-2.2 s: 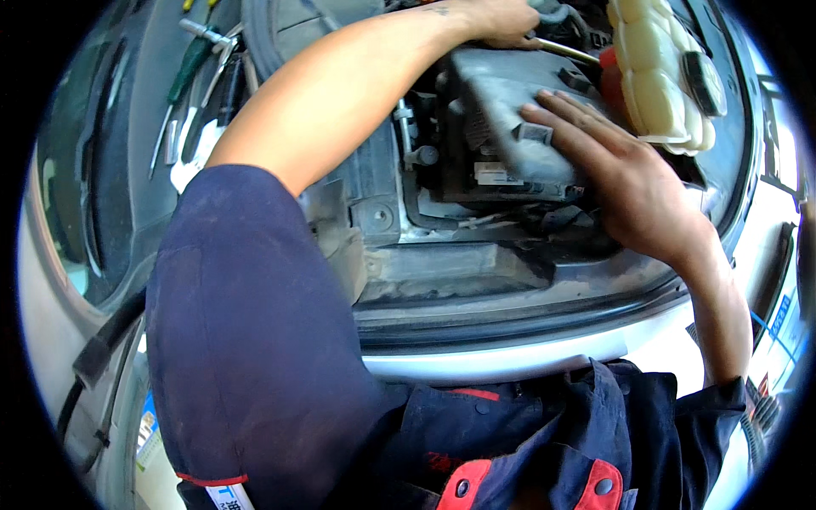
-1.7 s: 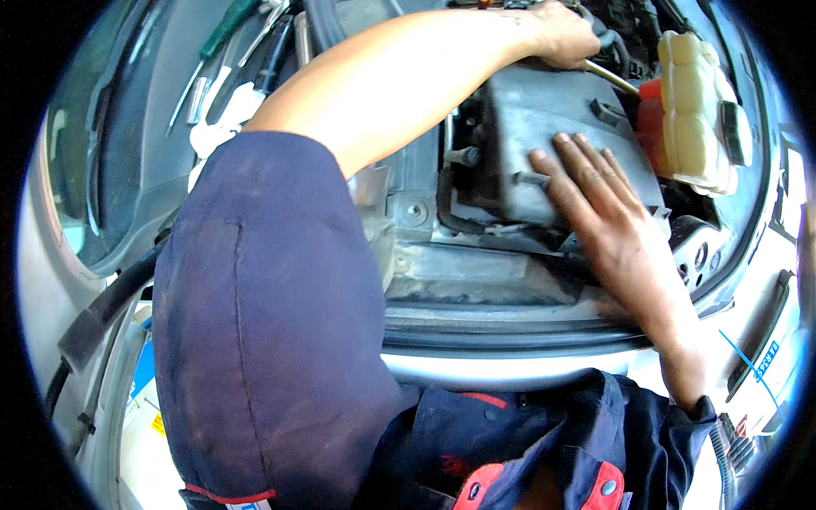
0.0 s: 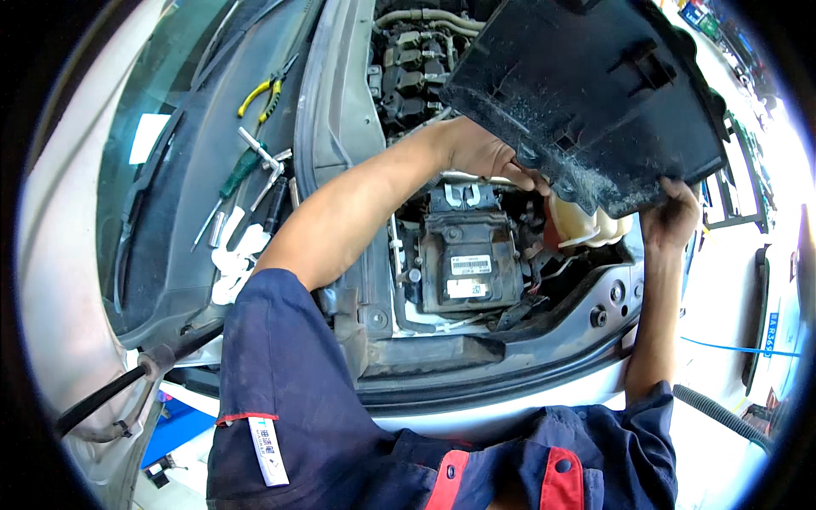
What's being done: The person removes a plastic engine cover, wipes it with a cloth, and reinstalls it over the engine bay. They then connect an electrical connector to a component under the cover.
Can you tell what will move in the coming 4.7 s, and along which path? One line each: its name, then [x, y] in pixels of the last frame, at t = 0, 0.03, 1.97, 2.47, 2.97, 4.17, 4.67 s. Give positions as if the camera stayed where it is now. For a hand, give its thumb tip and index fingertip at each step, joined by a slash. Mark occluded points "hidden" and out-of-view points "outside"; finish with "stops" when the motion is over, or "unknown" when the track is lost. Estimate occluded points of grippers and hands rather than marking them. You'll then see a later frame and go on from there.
dark gray plastic cover: [587, 102] [590, 100] hidden [552, 120] [599, 120] [579, 201] [582, 154]

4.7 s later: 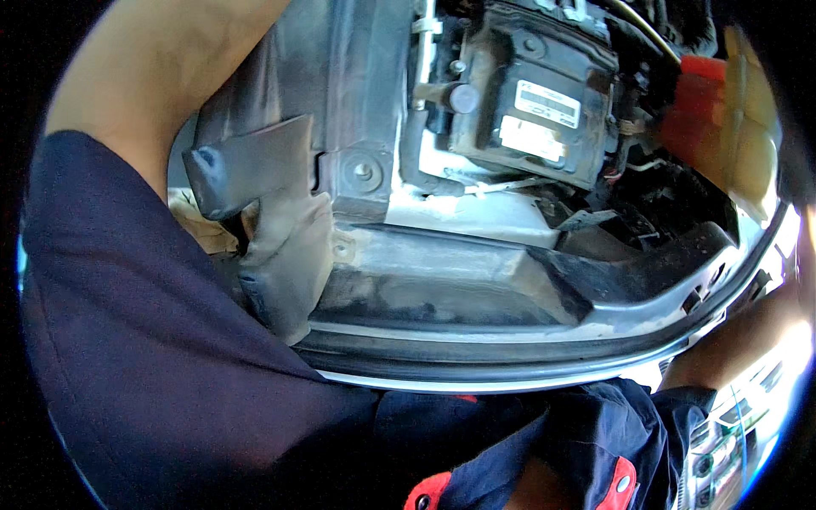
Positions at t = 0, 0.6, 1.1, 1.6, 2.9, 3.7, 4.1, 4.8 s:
dark gray plastic cover: hidden hidden hidden hidden [663, 258] [596, 148] [581, 157] [582, 102]

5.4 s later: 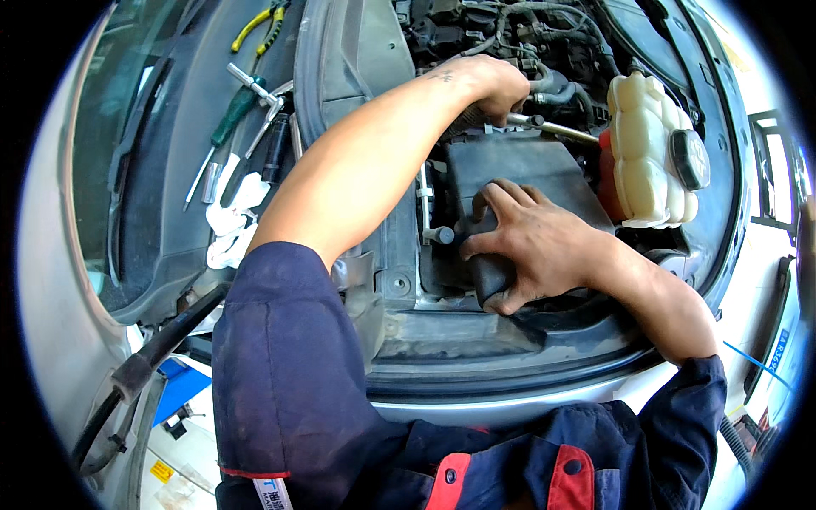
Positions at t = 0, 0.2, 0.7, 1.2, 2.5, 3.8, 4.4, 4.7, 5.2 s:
dark gray plastic cover: [525, 204] [526, 207] [526, 216] [531, 218] [524, 212] [532, 220] [527, 230] [525, 230] [527, 222]
electrical connector with corrugated cable: [474, 115] [470, 117] [466, 112] hidden [432, 117] [433, 111] [436, 111] [431, 109] hidden
left hand: [494, 121]/[499, 109] [493, 123]/[501, 110] [489, 119]/[497, 106] [492, 114]/[494, 103] [553, 122]/[517, 110] [564, 120]/[533, 112] [570, 118]/[528, 112] [566, 118]/[531, 111] [539, 124]/[528, 125]
right hand: [501, 304]/[469, 247] [496, 299]/[469, 242] [529, 290]/[483, 226] [526, 277]/[485, 225] [541, 281]/[518, 213] [585, 282]/[569, 208] [604, 287]/[623, 240] [596, 288]/[620, 243] [597, 287]/[606, 237]

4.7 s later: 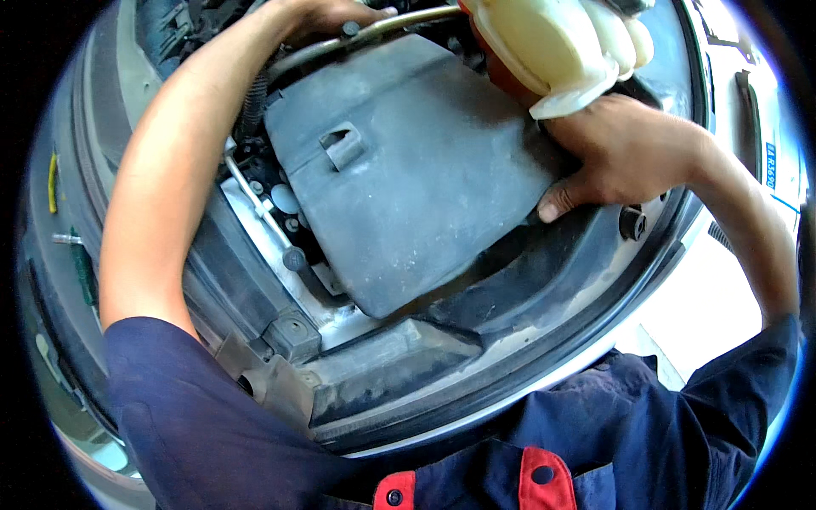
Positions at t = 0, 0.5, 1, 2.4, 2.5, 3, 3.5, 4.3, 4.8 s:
dark gray plastic cover: [411, 172] [410, 160] [411, 157] [384, 173] [382, 171] [378, 168] [382, 164] [410, 159] [402, 159]
left hand: [408, 4]/[369, 21] [386, 29]/[380, 37] [401, 19]/[386, 24] [397, 20]/[364, 26] [396, 18]/[360, 25] [366, 62]/[318, 49] [373, 50]/[337, 57] [348, 38]/[323, 43] [355, 35]/[323, 33]
right hand: [542, 207]/[555, 123] [543, 206]/[530, 124] [546, 203]/[569, 153] [502, 235]/[467, 126] [501, 232]/[459, 126] [493, 252]/[437, 135] [470, 238]/[367, 183] [465, 120]/[491, 87] [481, 36]/[513, 87]

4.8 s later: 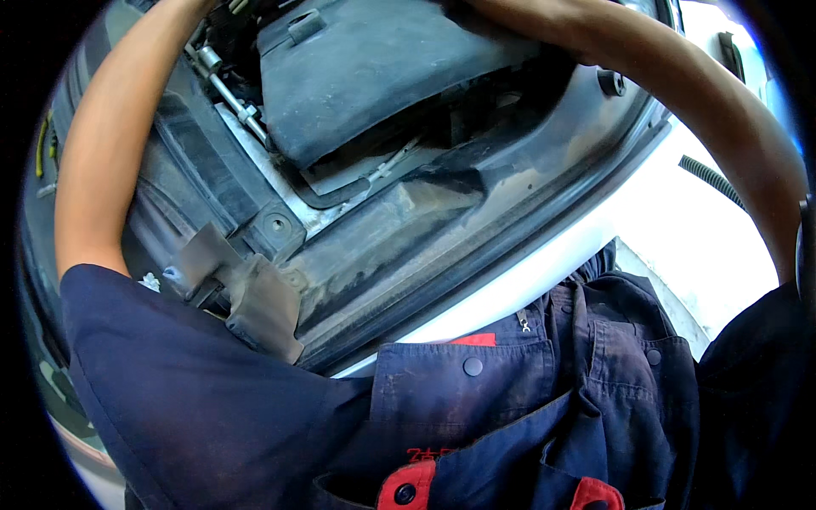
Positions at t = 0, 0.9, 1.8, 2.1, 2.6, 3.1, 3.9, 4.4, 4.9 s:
dark gray plastic cover: [383, 70] [356, 65] [362, 51] [382, 56] [354, 62] [356, 60] [377, 76] [351, 57] [331, 61]
left hand: outside outside [323, 4]/outside outside outside outside outside outside [407, 94]/[377, 49]
right hand: outside outside/[417, 19] outside outside [403, 18]/outside [400, 99]/[366, 10] [465, 116]/[359, 55] [432, 139]/[358, 83] [518, 222]/[465, 210]

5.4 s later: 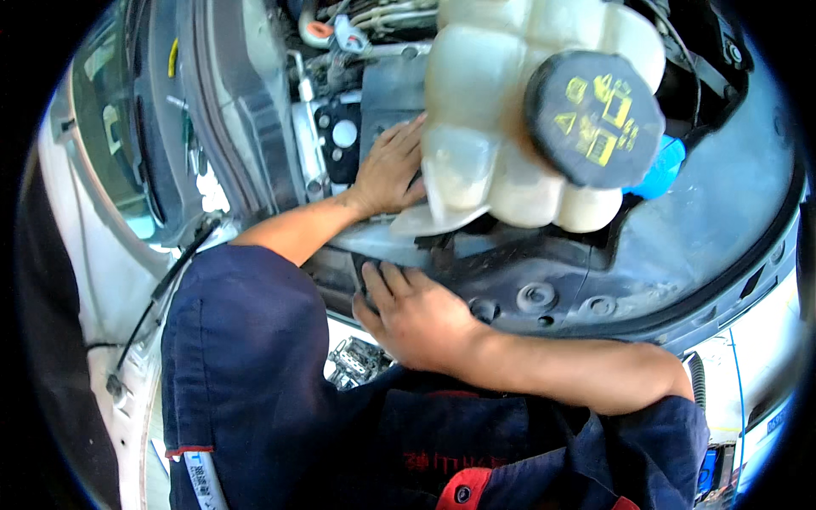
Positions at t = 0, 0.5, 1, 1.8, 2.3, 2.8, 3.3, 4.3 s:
dark gray plastic cover: [393, 127] [425, 135] [430, 129] [420, 115] [414, 134] [391, 140] stops
electrical connector with corrugated cable: [349, 36] [349, 36] [349, 36] [349, 36] [349, 36] [349, 36] [378, 15] [370, 77]
left hand: [425, 176]/[433, 132] [425, 62]/[398, 48] [451, 68]/[423, 47] [485, 72]/[460, 46] [449, 87]/[446, 88] outside outside outside
right hand: [377, 322]/[365, 292] [381, 310]/[372, 279] [384, 311]/[365, 277] [390, 311]/[381, 278] [384, 292]/[369, 260] [352, 155]/[366, 137] [358, 65]/[375, 71] [359, 106]/[339, 81]

